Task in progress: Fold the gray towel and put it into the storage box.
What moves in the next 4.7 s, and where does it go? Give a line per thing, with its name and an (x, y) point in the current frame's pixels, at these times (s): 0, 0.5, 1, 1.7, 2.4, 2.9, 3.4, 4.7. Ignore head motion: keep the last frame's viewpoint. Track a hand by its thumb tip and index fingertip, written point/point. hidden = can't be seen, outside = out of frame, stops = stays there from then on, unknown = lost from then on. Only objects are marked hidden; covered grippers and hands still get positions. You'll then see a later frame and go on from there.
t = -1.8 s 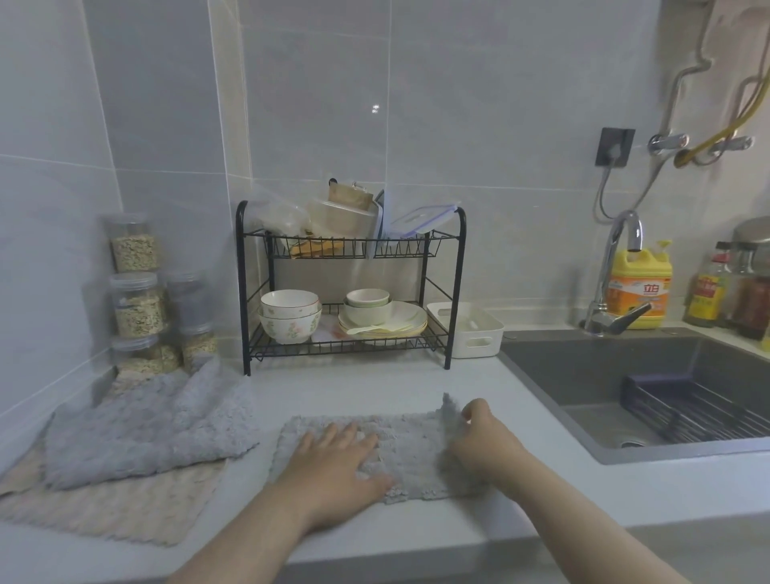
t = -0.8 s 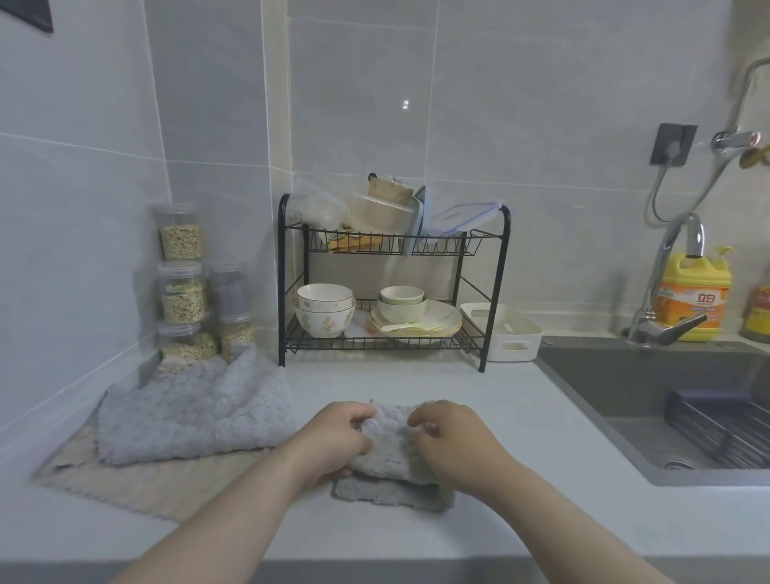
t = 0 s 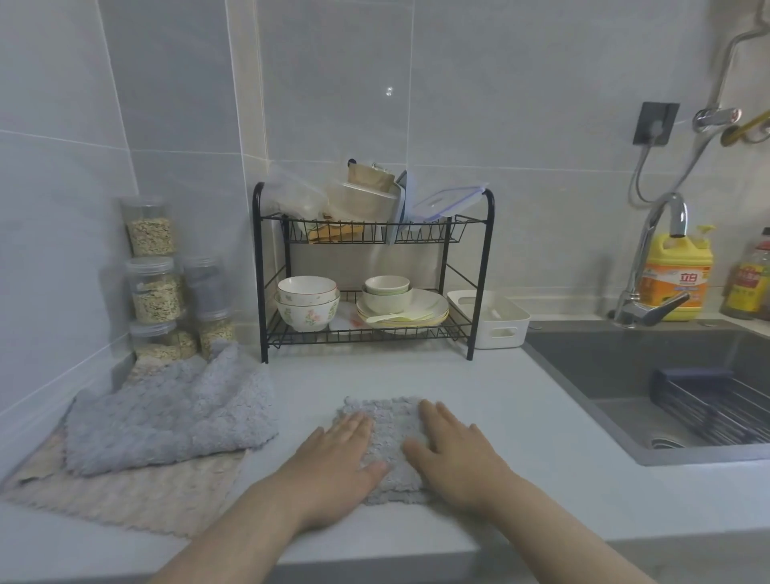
gray textured towel: (389, 449) (397, 454) (399, 447) (404, 457) (407, 469) (402, 465) (374, 376) (699, 75)
left hand: (385, 459)/(370, 409) (373, 421)/(352, 375) (363, 443)/(362, 387) (357, 447)/(379, 440) (385, 456)/(371, 473) (377, 476)/(362, 449) (344, 383)/(345, 359) (668, 81)/(673, 85)
right hand: (412, 433)/(423, 415) (418, 422)/(410, 409) (430, 443)/(446, 422) (451, 451)/(447, 441) (439, 445)/(464, 470) (438, 458)/(446, 450) (410, 377)/(413, 358) (728, 87)/(721, 62)

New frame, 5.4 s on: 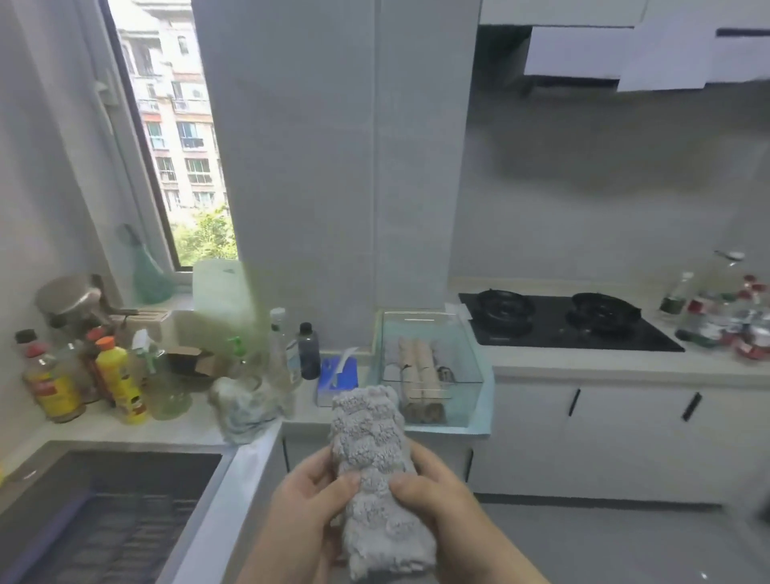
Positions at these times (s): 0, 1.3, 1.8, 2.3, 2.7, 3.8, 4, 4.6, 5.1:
gray textured towel: (378, 476) (453, 384) (449, 391) (445, 398) (449, 401) (446, 394) (444, 390) (456, 366) (456, 366)
left hand: (387, 518)/(381, 451) (435, 340)/(459, 359) unknown
right hand: (383, 506)/(361, 454) (443, 352)/(444, 363) unknown

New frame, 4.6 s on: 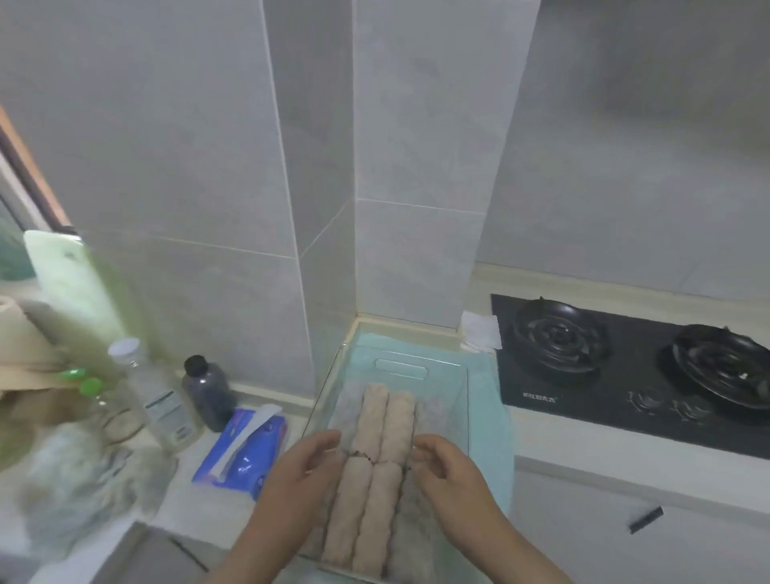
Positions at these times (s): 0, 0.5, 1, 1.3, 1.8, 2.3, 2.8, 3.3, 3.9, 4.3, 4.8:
left hand: (343, 459)/(348, 441) outside unknown
right hand: (414, 468)/(406, 445) outside unknown

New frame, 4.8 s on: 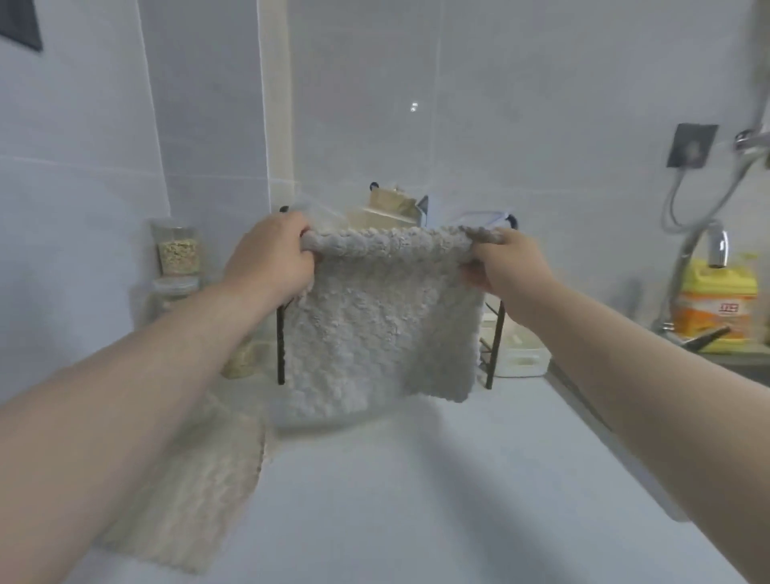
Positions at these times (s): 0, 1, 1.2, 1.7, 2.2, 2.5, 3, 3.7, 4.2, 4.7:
gray textured towel: (383, 323) (416, 485) (416, 479) (413, 474) (410, 469) (418, 484) (414, 487) (401, 486) (430, 483) (429, 482)
left hand: (304, 244)/(310, 238) (353, 490)/(362, 444) (362, 429)/(361, 429) (343, 390)/(342, 393) (324, 399)/(338, 404) (324, 473)/(330, 482) (313, 518)/(312, 523) (365, 501)/(356, 443) (430, 484)/(422, 438) (438, 499)/(425, 445)
right hand: (476, 257)/(464, 251) (471, 483)/(461, 442) (468, 435)/(468, 422) (474, 391)/(467, 392) (502, 404)/(501, 408) (530, 477)/(521, 478) (532, 516)/(547, 527) (461, 490)/(444, 445) (506, 456)/(520, 468) (515, 447)/(511, 411)

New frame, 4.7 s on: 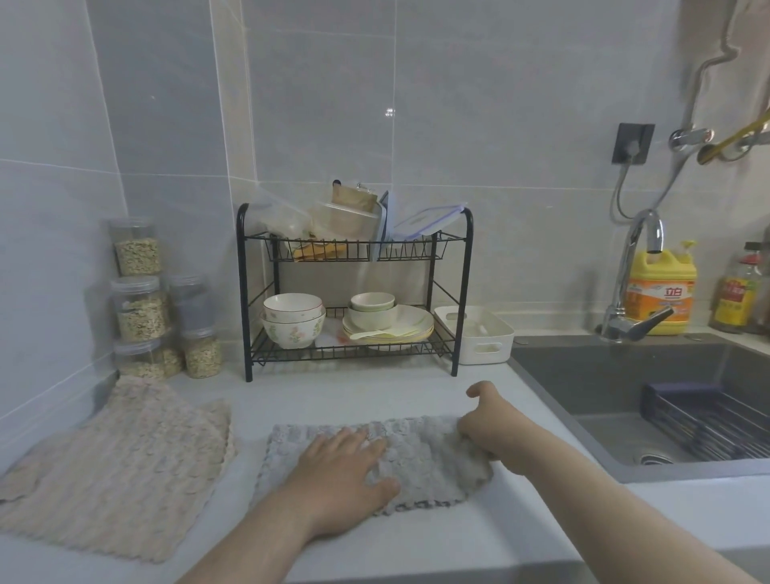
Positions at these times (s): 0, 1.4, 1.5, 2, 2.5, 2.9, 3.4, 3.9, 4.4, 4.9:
gray textured towel: (391, 464) (301, 463) (306, 465) (317, 466) (336, 480) (360, 477) (357, 469) (364, 477) (345, 487) (351, 489)
left hand: (397, 477)/(387, 428) (283, 431)/(275, 415) (284, 412)/(282, 370) (315, 476)/(303, 418) (307, 420)/(289, 425) (317, 474)/(312, 415) (336, 465)/(325, 443) (304, 490)/(346, 456) (324, 480)/(316, 490) (333, 492)/(321, 432)
right hand: (470, 423)/(468, 391) (335, 450)/(325, 426) (339, 436)/(329, 413) (337, 458)/(344, 420) (369, 450)/(377, 439) (379, 461)/(396, 446) (385, 473)/(397, 453) (414, 470)/(392, 442) (368, 493)/(354, 454) (375, 482)/(384, 421)

